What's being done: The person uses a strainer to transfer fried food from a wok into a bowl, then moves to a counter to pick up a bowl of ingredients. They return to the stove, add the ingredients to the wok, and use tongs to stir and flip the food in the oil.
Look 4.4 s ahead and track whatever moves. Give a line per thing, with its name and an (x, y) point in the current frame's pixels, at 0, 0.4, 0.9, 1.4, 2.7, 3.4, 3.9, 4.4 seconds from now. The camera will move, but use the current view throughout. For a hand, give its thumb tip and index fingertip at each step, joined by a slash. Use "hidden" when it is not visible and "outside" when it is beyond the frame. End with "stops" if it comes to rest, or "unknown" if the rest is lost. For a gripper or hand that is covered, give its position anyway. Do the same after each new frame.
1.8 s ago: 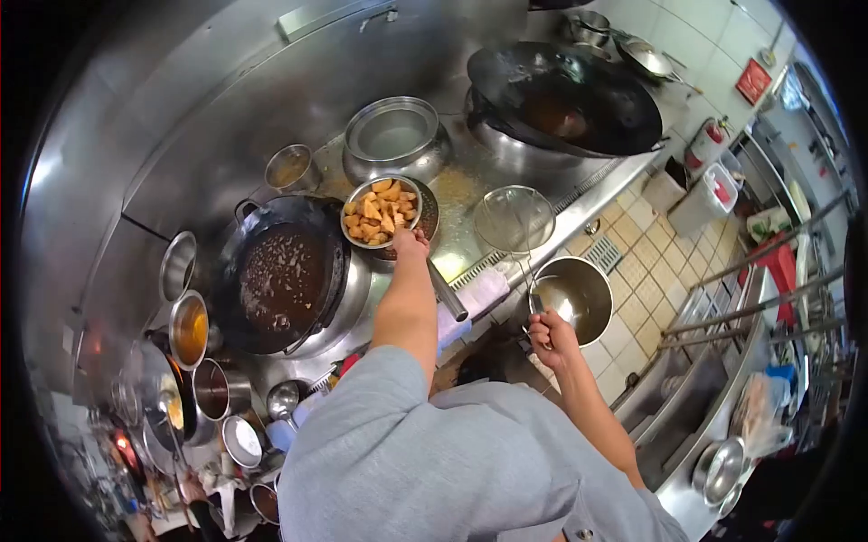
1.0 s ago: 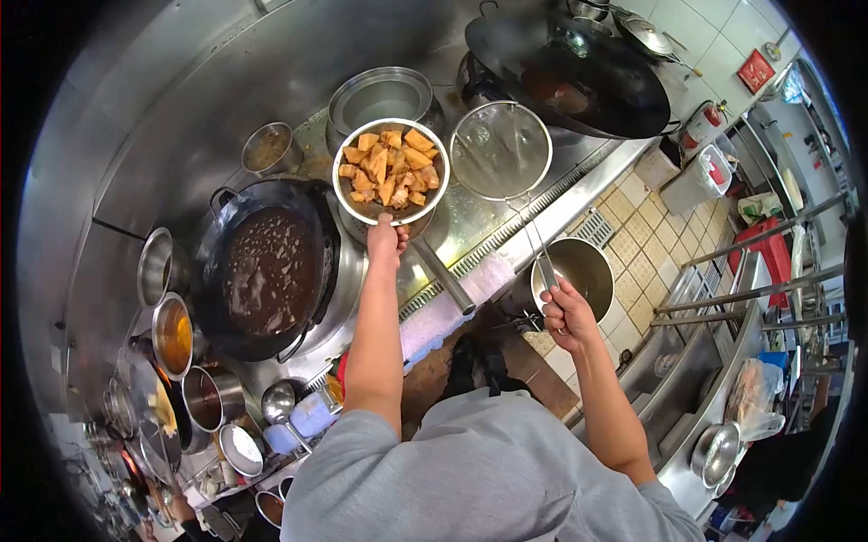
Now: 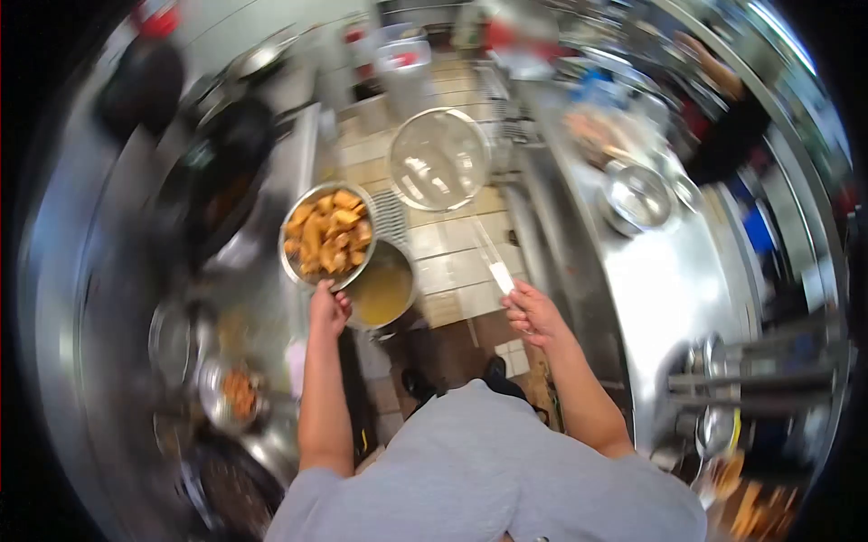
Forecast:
steel bowl of fried chunks: (328, 236) (522, 206) (617, 181) (635, 191) (635, 191) hidden hidden hidden
wire mesh skimmer: (439, 160) (559, 236) (567, 247) (554, 258) (279, 230) (152, 462) (177, 491) (225, 537)
pale orange cloth: hidden hidden hidden hidden hidden (404, 490) (367, 486) (367, 486)
left hand: (331, 280)/(334, 287) (515, 244)/(515, 253) (622, 214)/(623, 223) (646, 215)/(641, 247) (347, 401)/(355, 397) (455, 485)/(467, 484) (487, 486)/(491, 484) (512, 480)/(512, 474)
right hand: (511, 295)/(502, 284) (565, 339)/(564, 335) (574, 354)/(571, 348) (568, 358)/(566, 354) (394, 324)/(391, 324) (225, 417)/(224, 422) (196, 446)/(200, 448) (253, 493)/(254, 495)

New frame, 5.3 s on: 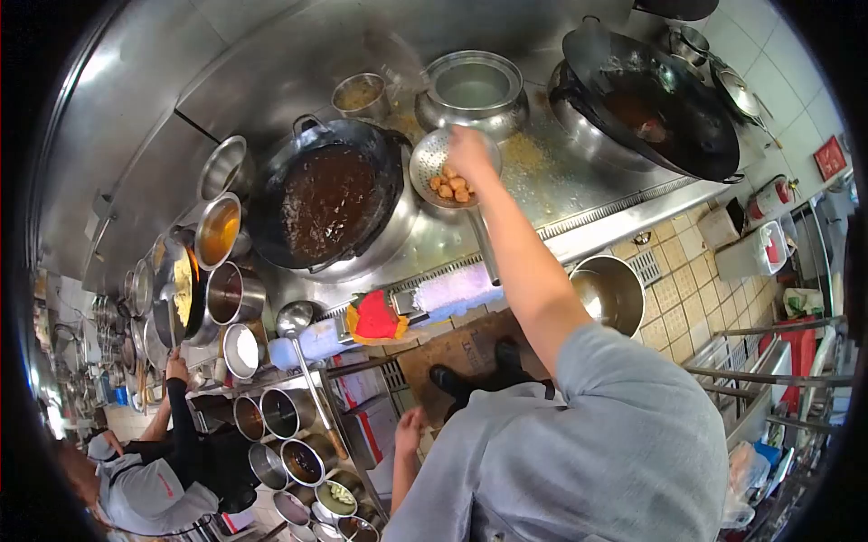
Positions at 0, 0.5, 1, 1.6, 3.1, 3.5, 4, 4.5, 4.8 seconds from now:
wire mesh skimmer: (396, 57) (556, 106) (458, 54) (557, 98) (557, 73) (408, 105) (339, 166) (310, 239) (330, 229)
perforated steel ladle: (450, 168) (456, 168) (451, 145) (367, 134) (447, 148) (451, 165) (452, 157) stops
batch of small fried nuggets: (452, 184) (457, 179) (452, 152) (378, 141) (316, 196) (316, 196) (316, 196) (298, 227) (308, 228)
left hand: (421, 412)/(424, 411) (483, 251)/(495, 254) (505, 266)/(503, 265) (390, 275)/(400, 269) (489, 208)/(490, 213) (494, 234)/(500, 233) (445, 474)/(444, 471) (445, 495)/(450, 494) (428, 480)/(431, 478)
right hand: (454, 141)/(451, 132) (603, 234)/(603, 219) (555, 205)/(552, 184) (611, 255)/(604, 238) (602, 212)/(595, 198) (495, 210)/(484, 204) (389, 223)/(386, 217) (376, 258)/(374, 263) (384, 266)/(382, 268)

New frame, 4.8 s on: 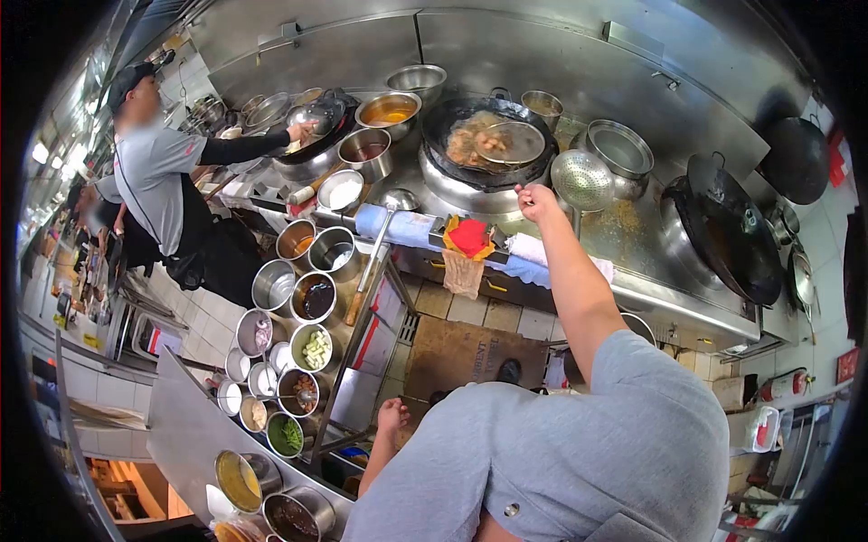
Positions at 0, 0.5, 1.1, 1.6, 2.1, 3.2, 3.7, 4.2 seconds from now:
wire mesh skimmer: (510, 142) (527, 135) (494, 121) hidden hidden hidden hidden hidden
batch of small fried nuggets: (477, 144) (510, 138) (506, 141) hidden hidden hidden hidden hidden
left hand: (398, 399)/(400, 400) (407, 416)/(410, 416) (427, 367)/(427, 368) (438, 249)/(438, 252) (528, 314)/(528, 315) (601, 439)/(600, 441) (561, 451)/(561, 451) (549, 436)/(549, 437)
right hand: (522, 189)/(521, 188) (546, 184)/(546, 182) (525, 181)/(526, 173) (548, 326)/(563, 323) (531, 459)/(528, 453) outside outside outside

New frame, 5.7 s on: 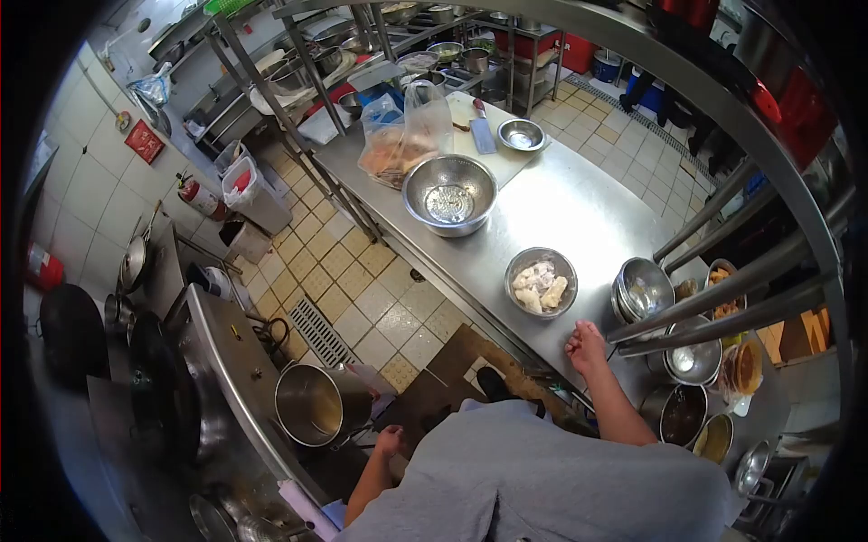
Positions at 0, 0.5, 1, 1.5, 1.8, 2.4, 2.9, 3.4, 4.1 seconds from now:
small steel bowl of floured pieces: (541, 283) (516, 289) (356, 474) outside outside outside outside outside outside
left hand: (403, 429)/(404, 428) (419, 417)/(418, 413) (378, 510)/(381, 506) outside outside outside outside outside outside
right hand: (578, 321)/(579, 326) (544, 286)/(543, 286) (354, 453)/(355, 450) outside outside outside outside (307, 459)/(309, 457) (294, 519)/(288, 512)

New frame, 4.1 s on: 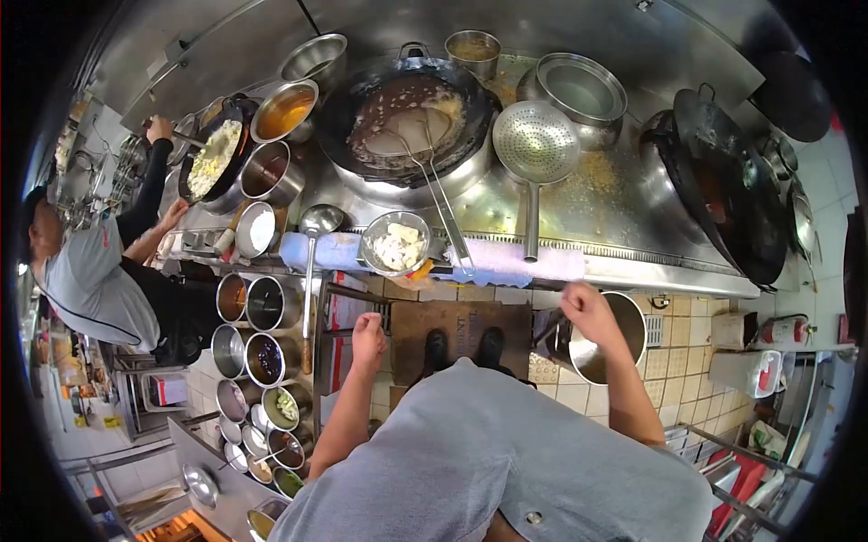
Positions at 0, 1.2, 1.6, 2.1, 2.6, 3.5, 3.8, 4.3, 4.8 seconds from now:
small steel bowl of floured pieces: (396, 244) (392, 244) (363, 235) (319, 225) (288, 233) (315, 202) (291, 224) (290, 225) (315, 224)
long metal tongs: hidden (413, 201) (415, 209) (381, 109) (337, 141) (415, 99) (319, 146) (316, 157) (347, 110)
left hand: (378, 315)/(376, 319) (372, 264)/(375, 269) (356, 263)/(356, 255) (312, 254)/(312, 249) (288, 256)/(287, 262) (298, 230)/(299, 235) (287, 247)/(288, 252) (287, 250)/(288, 257) (301, 248)/(303, 251)
right hand: (562, 305)/(573, 309) (496, 225)/(491, 195) (497, 224)/(485, 189) (464, 122)/(457, 94) (398, 131)/(386, 103) (464, 98)/(468, 76) (375, 132)/(371, 107) (381, 135)/(375, 113) (404, 109)/(404, 88)

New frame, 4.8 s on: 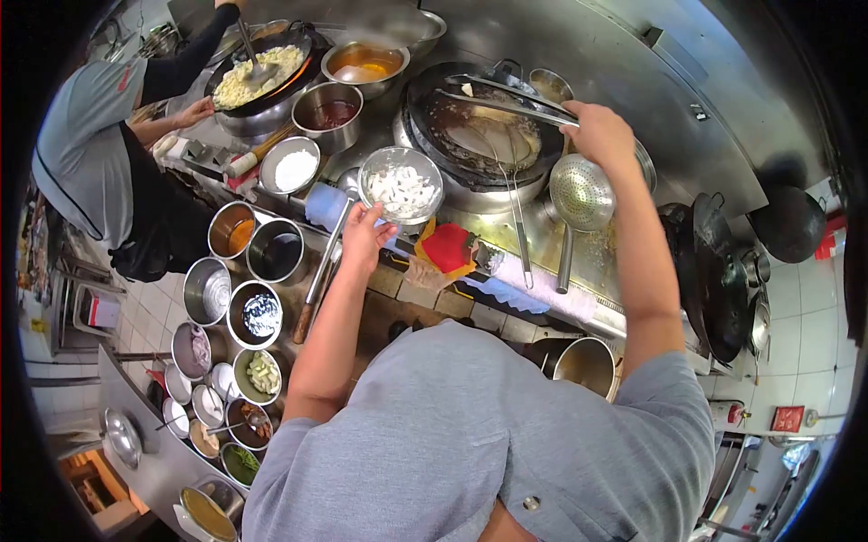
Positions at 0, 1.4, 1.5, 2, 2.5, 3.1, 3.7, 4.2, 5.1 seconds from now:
small steel bowl of floured pieces: (400, 186) (358, 180) (360, 175) (378, 173) (355, 174) (371, 166) (361, 172) (386, 160) (381, 174)
long metal tongs: (513, 100) (478, 120) (468, 148) (524, 104) (481, 99) (502, 117) (556, 98) (480, 137) (553, 89)
left hand: (377, 204)/(375, 207) (347, 200)/(341, 208) (349, 199)/(343, 206) (362, 196)/(356, 203) (345, 200)/(340, 206) (361, 189)/(355, 196) (348, 196)/(342, 202) (372, 187)/(364, 193) (359, 192)/(352, 198)
right hand: (570, 132)/(572, 114) (557, 141)/(555, 115) (555, 159)/(548, 130) (600, 143)/(599, 123) (552, 129)/(553, 109) (594, 162)/(590, 135) (584, 121)/(593, 115) (563, 154)/(556, 125) (591, 118)/(597, 108)

